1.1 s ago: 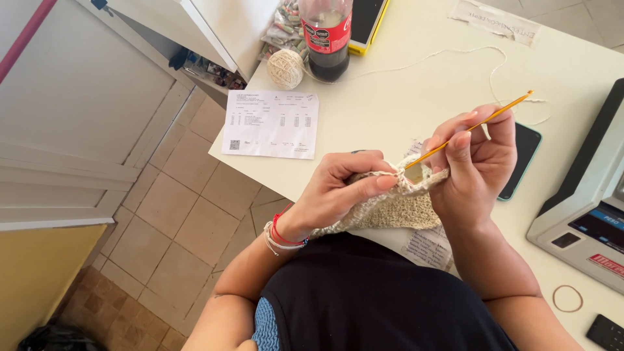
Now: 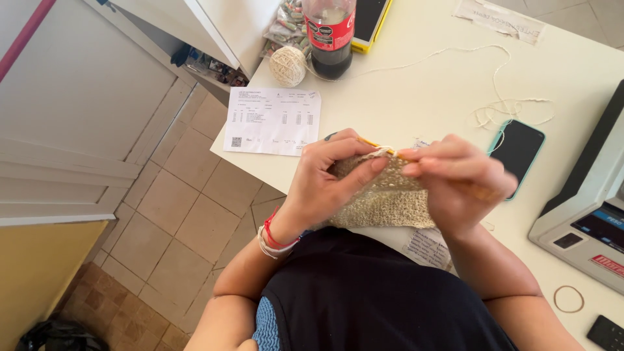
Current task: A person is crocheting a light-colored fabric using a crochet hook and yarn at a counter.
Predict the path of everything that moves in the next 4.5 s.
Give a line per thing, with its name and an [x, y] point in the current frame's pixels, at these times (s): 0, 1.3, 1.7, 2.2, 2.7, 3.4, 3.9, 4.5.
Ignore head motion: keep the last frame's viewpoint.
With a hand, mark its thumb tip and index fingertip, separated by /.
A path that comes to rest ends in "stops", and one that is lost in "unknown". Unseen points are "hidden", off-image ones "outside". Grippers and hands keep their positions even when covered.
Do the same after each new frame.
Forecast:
orange crochet hook: [429, 164] [457, 131] [450, 128] [447, 169] [449, 145] [405, 161] [472, 124] [437, 122]
cream crocheted fabric: [385, 193] [389, 200] [393, 197] [383, 196] [389, 191] [378, 190] [403, 193] [378, 185]
left hand: [386, 163]/[383, 160] [381, 174]/[388, 176] [388, 174]/[382, 171] [382, 159]/[364, 163] [377, 164]/[380, 156] [381, 141]/[381, 131] [395, 170]/[400, 172] [360, 161]/[359, 153]
right hand: [410, 162]/[426, 171] [455, 132]/[459, 126] [451, 123]/[457, 126] [428, 162]/[442, 164] [435, 145]/[453, 146] [396, 163]/[404, 169] [473, 126]/[475, 118] [434, 113]/[442, 114]

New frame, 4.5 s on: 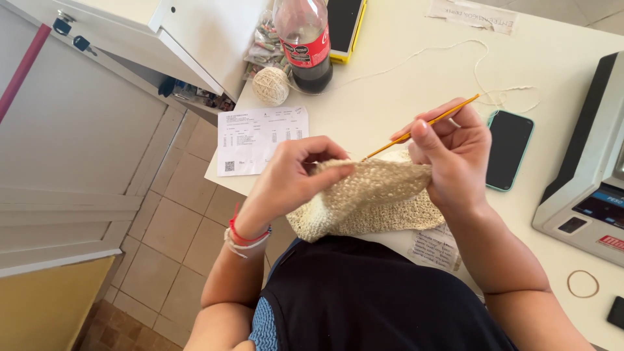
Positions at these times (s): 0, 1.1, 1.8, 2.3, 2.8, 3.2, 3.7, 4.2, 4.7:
orange crochet hook: [420, 128] [428, 137] [460, 147] [488, 135] [463, 132] [485, 131] [471, 143] [437, 116] [401, 93]
cream crocheted fabric: [371, 197] [379, 196] [407, 195] [412, 204] [410, 203] [409, 200] [409, 196] [396, 189] [385, 178]
left hand: [350, 176]/[348, 167] [358, 160]/[364, 142] [398, 171]/[404, 162] [401, 189]/[409, 196] [397, 184]/[409, 186] [392, 178]/[404, 178] [395, 176]/[400, 173] [374, 132]/[369, 156] [351, 114]/[345, 141]
right hand: [416, 119]/[424, 119] [428, 134]/[440, 136] [463, 151]/[471, 146] [495, 135]/[492, 131] [474, 121]/[474, 124] [498, 120]/[495, 126] [480, 142]/[486, 142] [472, 118]/[477, 107] [477, 143]/[541, 132]

